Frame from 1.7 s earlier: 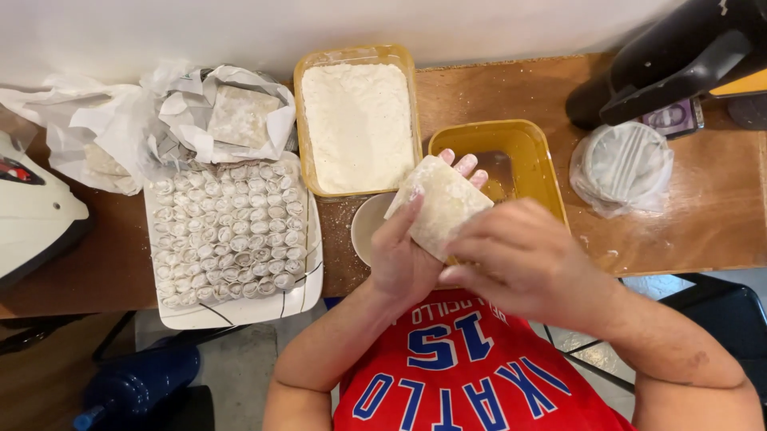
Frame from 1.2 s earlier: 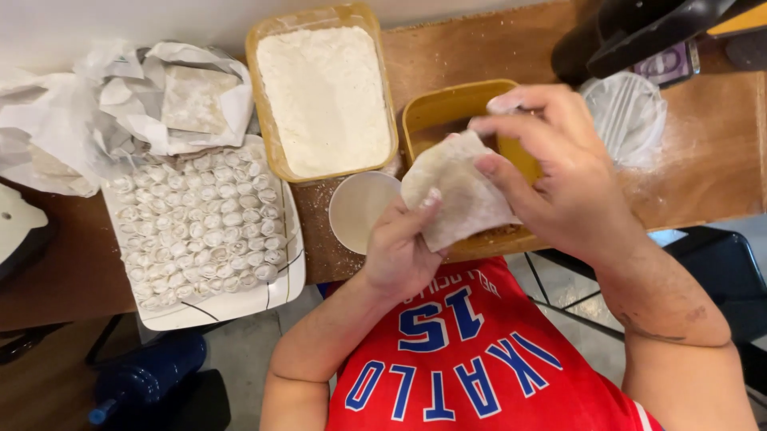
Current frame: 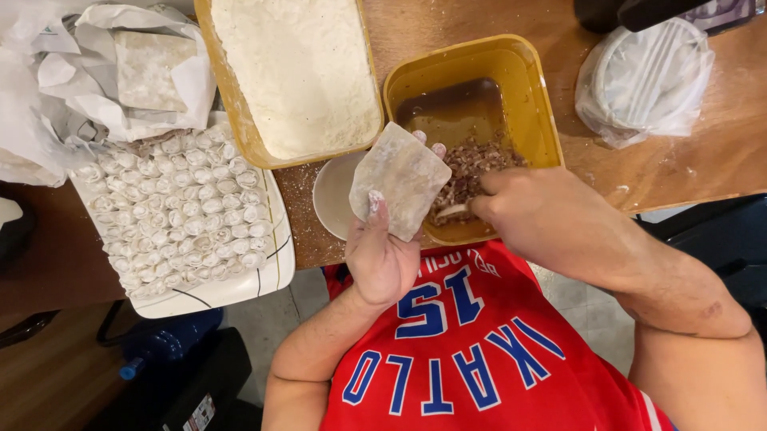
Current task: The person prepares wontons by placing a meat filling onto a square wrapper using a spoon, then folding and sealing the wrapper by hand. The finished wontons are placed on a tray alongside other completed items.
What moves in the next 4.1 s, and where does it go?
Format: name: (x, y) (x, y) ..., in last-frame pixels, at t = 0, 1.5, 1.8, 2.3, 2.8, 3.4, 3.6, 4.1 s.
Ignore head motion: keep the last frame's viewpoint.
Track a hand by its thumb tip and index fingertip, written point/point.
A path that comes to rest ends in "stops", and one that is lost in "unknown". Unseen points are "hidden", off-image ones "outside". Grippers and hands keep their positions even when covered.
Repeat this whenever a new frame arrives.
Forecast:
white plastic spoon: (461, 210) (470, 195) (467, 202) (460, 173) (458, 179) (457, 166) (452, 182) (453, 191)
right hand: (509, 214)/(494, 219) (506, 200)/(499, 203) (506, 210)/(503, 214) (497, 189)/(483, 186) (489, 189)/(478, 192) (495, 187)/(480, 183) (493, 198)/(470, 185) (492, 208)/(472, 202)

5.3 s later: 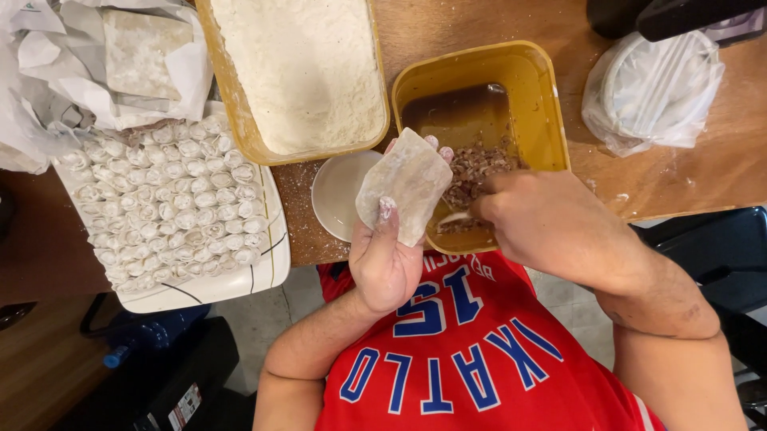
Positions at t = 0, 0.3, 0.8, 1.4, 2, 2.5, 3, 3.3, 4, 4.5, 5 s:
square wonton wrapper: (404, 184) (398, 183) (394, 169) (387, 180) (391, 180) (387, 182) (388, 180) (385, 180) (384, 175) (384, 181) (379, 192)
white plastic spoon: (464, 217) (478, 220) (451, 214) (444, 216) (460, 234) (452, 245) (451, 233) (460, 242) (486, 209) (443, 231) (533, 244)
left hand: (390, 211)/(393, 166) (380, 205)/(393, 145) (339, 180)/(385, 123) (329, 184)/(382, 125) (337, 190)/(392, 138) (336, 196)/(383, 128) (339, 193)/(383, 145) (332, 192)/(383, 136) (327, 190)/(376, 138) (343, 197)/(392, 146) (355, 204)/(403, 153)
right hand: (499, 213)/(489, 219) (494, 213)/(482, 218) (478, 228)/(455, 203) (505, 236)/(456, 221) (518, 248)/(475, 239) (496, 266)/(461, 250) (497, 244)/(458, 235) (503, 256)/(467, 245) (510, 229)/(495, 214) (448, 261)/(422, 253) (399, 275)/(407, 265)

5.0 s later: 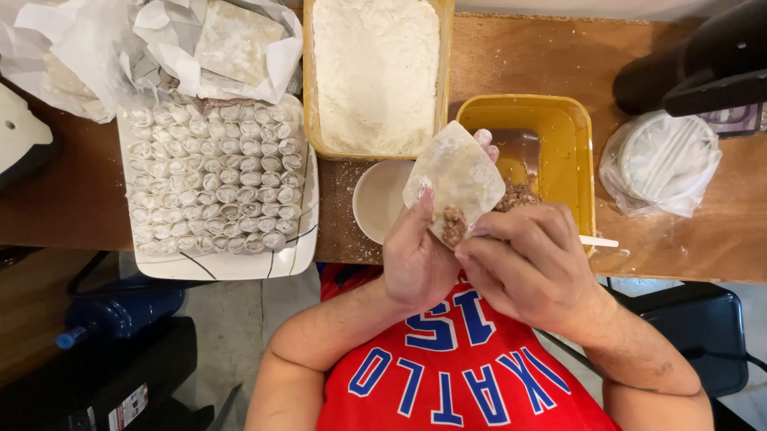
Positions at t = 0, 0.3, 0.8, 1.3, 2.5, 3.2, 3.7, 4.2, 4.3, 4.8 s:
square wonton wrapper: (453, 182) (463, 192) (462, 180) (460, 181) (443, 186) (441, 189) (434, 193) stops
left hand: (428, 189)/(472, 157) (450, 215)/(474, 173) (436, 189)/(483, 180) (423, 181)/(464, 145) (371, 189)/(453, 133) (388, 186)/(458, 149) (359, 185)/(458, 132) (356, 189)/(461, 134) (356, 187)/(460, 132) (348, 191)/(462, 132)
right hand: (461, 255)/(470, 246) (482, 220)/(490, 218) (460, 219)/(466, 199) (457, 228)/(454, 208) (453, 220)/(446, 207) (444, 221)/(447, 211) (457, 215)/(442, 211) (458, 219)/(445, 211) (459, 218)/(445, 212) (461, 213)/(444, 202)

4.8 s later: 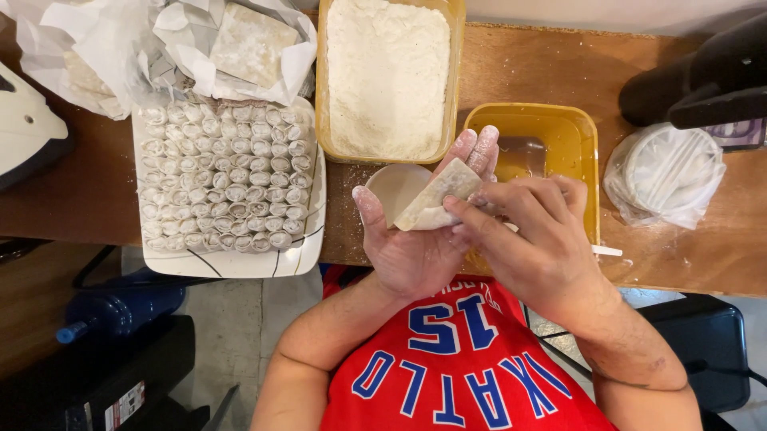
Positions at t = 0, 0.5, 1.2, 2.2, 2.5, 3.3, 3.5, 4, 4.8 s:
square wonton wrapper: (440, 199) (441, 201) (440, 211) (455, 214) (471, 222) (500, 208) (503, 209) (539, 210) (553, 210)
left hand: (358, 191)/(470, 137) (360, 195)/(472, 141) (359, 201)/(473, 145) (453, 222)/(470, 155) (459, 230)/(477, 166) (472, 223)/(458, 187) (473, 222)/(454, 177) (514, 221)/(496, 185) (515, 225)/(508, 183)
right hand: (467, 216)/(451, 204) (476, 211)/(456, 204) (467, 221)/(461, 214) (479, 209)/(497, 177) (500, 211)/(509, 216) (518, 201)/(555, 187) (528, 204)/(564, 161) (555, 206)/(600, 176) (572, 208)/(610, 170)

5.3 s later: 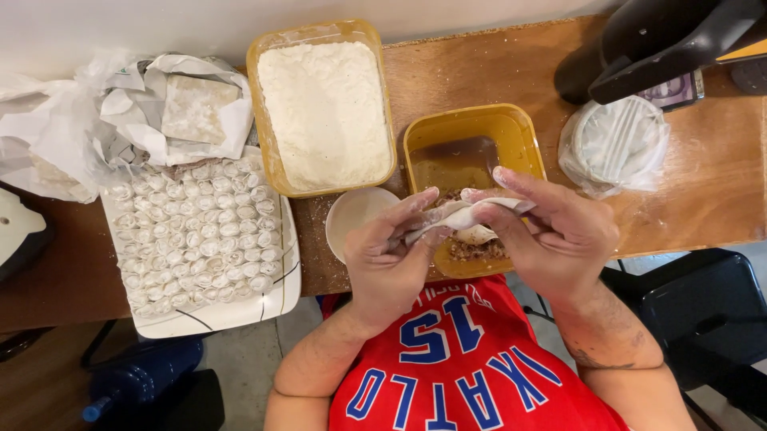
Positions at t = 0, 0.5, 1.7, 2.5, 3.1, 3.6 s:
square wonton wrapper: (467, 214) (466, 212) (462, 217) (455, 212) (450, 207) (444, 220)
left hand: (445, 230)/(430, 194) (447, 232)/(425, 188) (444, 224)/(429, 216) (428, 234)/(409, 208) (434, 224)/(406, 185) (430, 223)/(409, 198)
right hand: (479, 210)/(502, 175) (482, 205)/(502, 168) (480, 233)/(476, 193) (460, 224)/(458, 188) (460, 228)/(470, 190) (452, 243)/(469, 198)

